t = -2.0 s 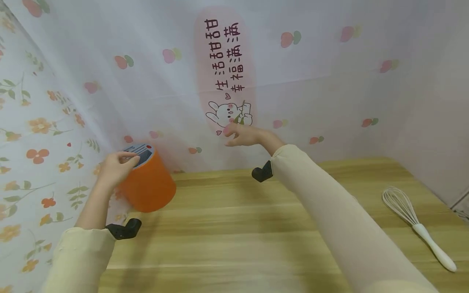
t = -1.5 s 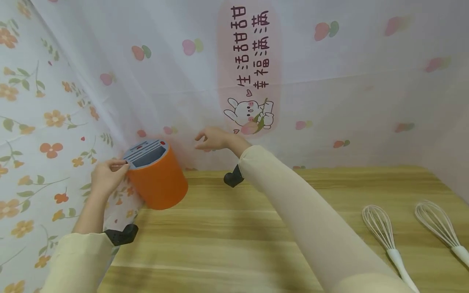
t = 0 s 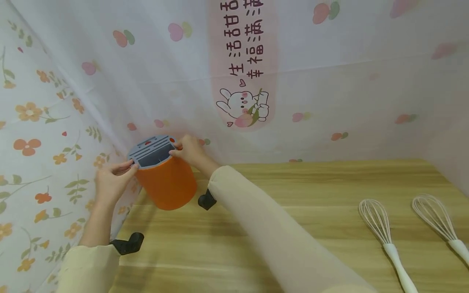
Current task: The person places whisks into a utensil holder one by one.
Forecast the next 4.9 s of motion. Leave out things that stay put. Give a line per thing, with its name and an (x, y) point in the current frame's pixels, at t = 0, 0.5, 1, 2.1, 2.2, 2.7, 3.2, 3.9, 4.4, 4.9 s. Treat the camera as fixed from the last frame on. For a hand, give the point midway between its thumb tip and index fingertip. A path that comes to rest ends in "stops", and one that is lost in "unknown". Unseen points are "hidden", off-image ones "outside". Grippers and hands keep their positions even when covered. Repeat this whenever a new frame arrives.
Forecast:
orange utensil holder with gray top: (164, 174) (187, 181) (207, 186) (270, 198) (275, 199) (295, 210) (299, 216) stops
small white whisk: (388, 245) (388, 245) (388, 245) (388, 245) (388, 245) (388, 245) (388, 245) (388, 245) (403, 250) (405, 244)
left hand: (136, 163) (160, 168) (182, 171) (247, 179) (252, 180) (272, 191) (277, 196) stops
right hand: (172, 149) (197, 160) (219, 160) (290, 179) (296, 182) (322, 200) (345, 195) (413, 252) (409, 262) (409, 257)

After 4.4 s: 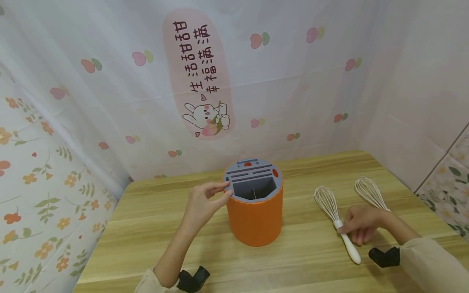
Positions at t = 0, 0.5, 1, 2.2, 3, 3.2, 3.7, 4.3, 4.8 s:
small white whisk: (338, 223) (340, 219) (329, 193) (232, 162) (231, 184) (234, 187) (236, 190) (242, 190) (242, 190)
right hand: (349, 235) (349, 231) (335, 204) (245, 174) (242, 193) (240, 193) (240, 193) (255, 190) (289, 176)

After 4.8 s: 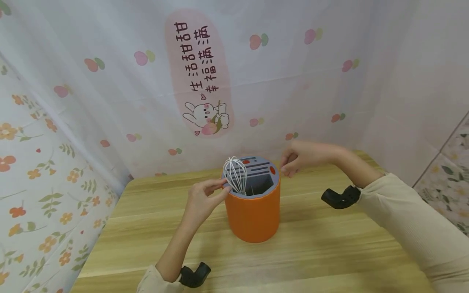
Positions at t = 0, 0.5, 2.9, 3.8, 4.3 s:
large white whisk: (379, 209) (379, 209) hidden (298, 176) (261, 159)
right hand: (285, 173) (340, 176) unknown

